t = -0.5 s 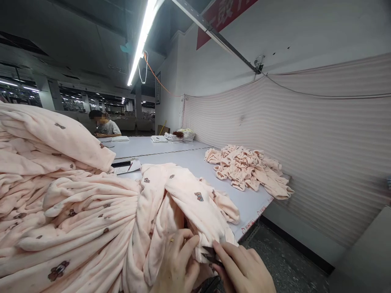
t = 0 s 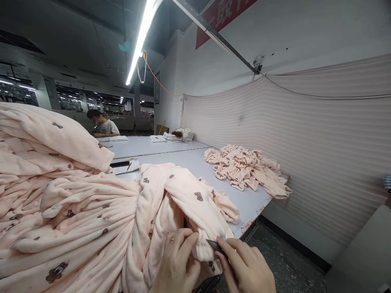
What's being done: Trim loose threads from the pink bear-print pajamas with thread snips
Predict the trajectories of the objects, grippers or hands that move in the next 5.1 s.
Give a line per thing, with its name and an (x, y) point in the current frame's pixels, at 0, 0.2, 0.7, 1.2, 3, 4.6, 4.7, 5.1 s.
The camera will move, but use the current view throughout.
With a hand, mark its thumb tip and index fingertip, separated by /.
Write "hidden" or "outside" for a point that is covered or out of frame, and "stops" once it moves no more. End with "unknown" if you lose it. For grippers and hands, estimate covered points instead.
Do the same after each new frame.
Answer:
black thread snips: (216, 247) (228, 254) (211, 245) (225, 241) (233, 261) hidden (232, 255) (221, 244)
pink bear-print pajamas: (189, 213) (192, 212) (194, 209) (194, 208) (193, 208) (190, 205) (191, 206) (187, 208)
left hand: (186, 259)/(198, 238) (197, 257)/(205, 245) (197, 235)/(205, 230) (185, 220)/(187, 214) (198, 247)/(203, 230) (194, 239)/(200, 234) (199, 240)/(205, 229) (192, 229)/(200, 225)
right hand: (220, 259)/(217, 241) (225, 250)/(223, 237) (215, 250)/(210, 238) (224, 245)/(221, 229) (225, 263)/(223, 243) unknown

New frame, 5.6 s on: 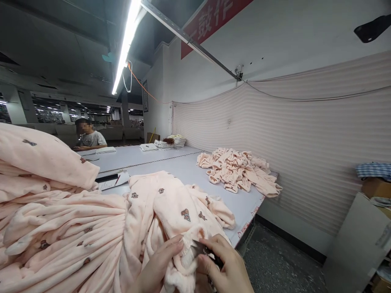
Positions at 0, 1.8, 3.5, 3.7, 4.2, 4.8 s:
black thread snips: (206, 251) (221, 264) (217, 254) (212, 238) (207, 248) (207, 263)
pink bear-print pajamas: (178, 221) (175, 233) (189, 227) (190, 226) (186, 225) (185, 228)
right hand: (202, 253)/(197, 243) (224, 277)/(218, 256) (217, 256)/(214, 253) (212, 240)/(213, 238) (203, 249)/(198, 244) (204, 268)/(199, 255)

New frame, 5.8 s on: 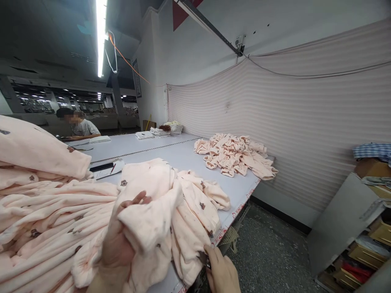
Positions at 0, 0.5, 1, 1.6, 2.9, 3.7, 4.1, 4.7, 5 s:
black thread snips: (206, 260) (221, 235) (217, 251) (208, 246) (187, 252) (173, 254) (211, 255) (223, 238) (226, 240)
pink bear-print pajamas: (172, 220) (185, 215) (182, 217) (181, 219) (177, 218) (177, 213) (172, 220) (183, 220) (185, 218)
left hand: (131, 210)/(130, 209) (201, 266)/(196, 248) (184, 258)/(186, 239) (185, 257)/(187, 246) (169, 239)/(184, 239) (163, 240)/(169, 239) unknown
right hand: (215, 270)/(204, 249) (210, 236)/(205, 241) (205, 247)/(201, 249) (208, 252)/(206, 239) (189, 256)/(185, 242) (172, 255)/(169, 251) (208, 260)/(203, 240) (216, 235)/(209, 243) (218, 242)/(220, 240)

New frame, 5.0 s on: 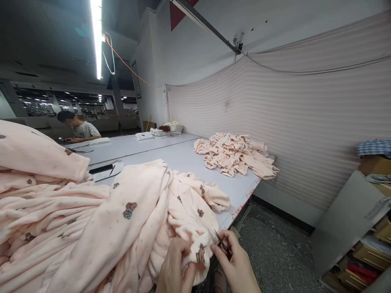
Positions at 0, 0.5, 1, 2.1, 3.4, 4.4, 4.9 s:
black thread snips: (222, 244) (225, 262) (218, 253) (211, 250) (210, 260) (214, 245) (231, 222)
pink bear-print pajamas: (181, 221) (182, 223) (183, 222) (182, 219) (182, 222) (180, 218) (190, 210)
left hand: (185, 259)/(190, 258) (180, 265)/(181, 251) (193, 246)/(192, 235) (187, 234)/(185, 227) (182, 256)/(186, 268) (164, 225)/(162, 231) (201, 248)/(204, 233)
right hand: (215, 246)/(216, 243) (220, 261)/(216, 250) (208, 247)/(212, 258) (206, 252)/(203, 242) (205, 264)/(201, 249) (216, 252)/(213, 232) (224, 220)/(218, 215)

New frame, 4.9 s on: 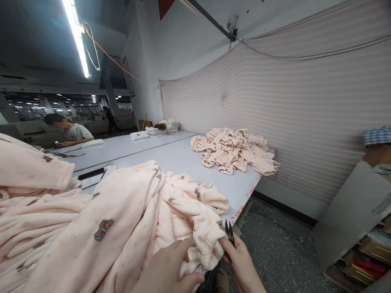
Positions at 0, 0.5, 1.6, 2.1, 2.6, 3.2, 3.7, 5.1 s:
black thread snips: (230, 234) (224, 252) (218, 243) (217, 266) (211, 269) (206, 264) (203, 268) (204, 258)
pink bear-print pajamas: (180, 221) (180, 218) (174, 230) (174, 231) (173, 233) (173, 232) (169, 235) (166, 233)
left hand: (193, 272)/(196, 251) (199, 250)/(205, 237) outside/(188, 290) (177, 279)/(184, 269) (169, 279)/(176, 278) (175, 275)/(183, 263) (175, 264)/(183, 255) (173, 264)/(177, 263)
right hand: (221, 233)/(214, 225) (218, 251)/(217, 235) (206, 242)/(204, 248) (218, 266)/(213, 242) (207, 282)/(202, 258) (205, 274)/(203, 247) (199, 275)/(194, 258) (196, 252)/(194, 261)

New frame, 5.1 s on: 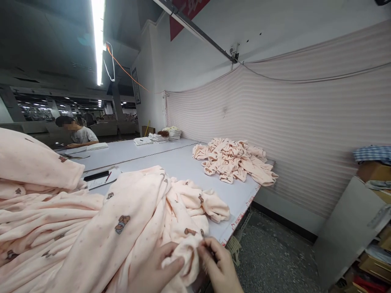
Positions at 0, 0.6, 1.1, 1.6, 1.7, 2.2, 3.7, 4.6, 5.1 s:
black thread snips: (210, 251) (234, 215) (229, 193) (239, 174) (230, 175) (221, 163) (214, 167) (220, 165) (219, 166)
pink bear-print pajamas: (176, 228) (183, 215) (197, 190) (199, 175) (199, 170) (193, 164) stops
left hand: (183, 254)/(186, 254) (161, 229)/(161, 237) (215, 185)/(217, 189) (225, 180)/(217, 176) (222, 171)/(217, 169) (210, 161)/(208, 162) (209, 158)/(206, 162) (212, 162)/(209, 164) (212, 164)/(209, 166)
right hand: (202, 246)/(201, 254) (232, 213)/(228, 209) (224, 194)/(224, 198) (231, 173)/(228, 174) (226, 174)/(223, 172) (217, 163)/(216, 160) (216, 166)/(211, 165) stops

